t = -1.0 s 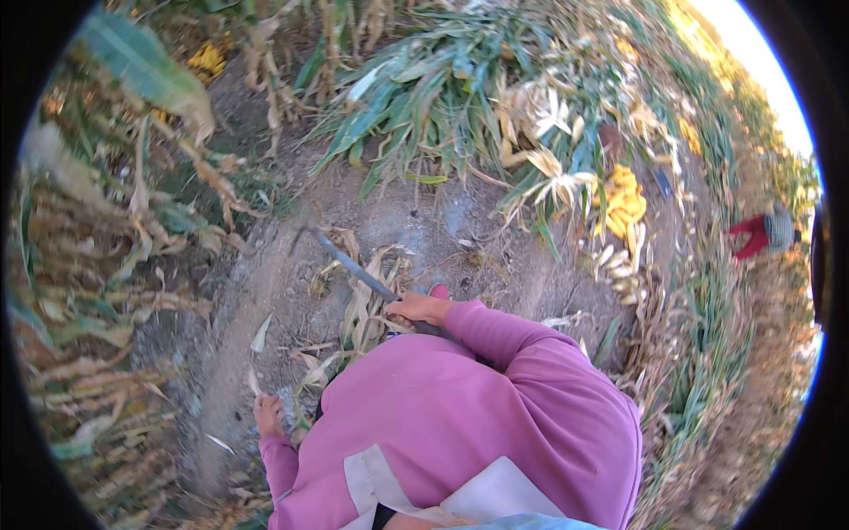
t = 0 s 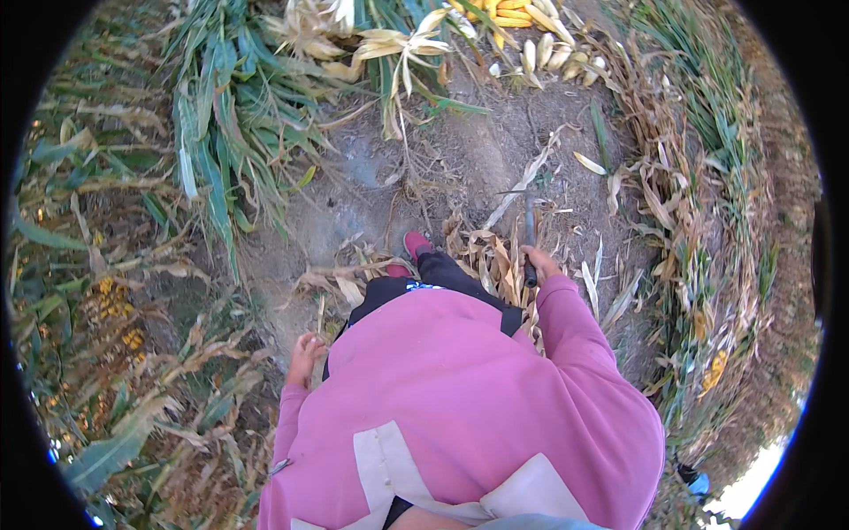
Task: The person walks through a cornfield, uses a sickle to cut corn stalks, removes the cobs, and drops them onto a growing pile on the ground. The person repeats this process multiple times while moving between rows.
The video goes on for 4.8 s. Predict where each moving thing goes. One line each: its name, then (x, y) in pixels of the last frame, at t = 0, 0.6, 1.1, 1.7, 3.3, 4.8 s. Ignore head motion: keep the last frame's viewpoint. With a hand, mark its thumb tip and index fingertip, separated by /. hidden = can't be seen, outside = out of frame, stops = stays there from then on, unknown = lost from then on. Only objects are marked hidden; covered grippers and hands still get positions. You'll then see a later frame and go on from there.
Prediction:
sickle with a dark handle: (529, 235) (518, 268) (515, 300) (561, 236) (627, 149) (677, 98)
left hand: (314, 340)/(314, 336) (313, 320)/(315, 312) (269, 283)/(285, 282) (294, 254)/(296, 255) (433, 1)/(429, 8) (610, 20)/(602, 24)
right hand: (522, 248)/(521, 255) (512, 280)/(510, 288) (506, 311)/(504, 318) (545, 243)/(541, 250) (619, 149)/(615, 154) (679, 108)/(680, 112)

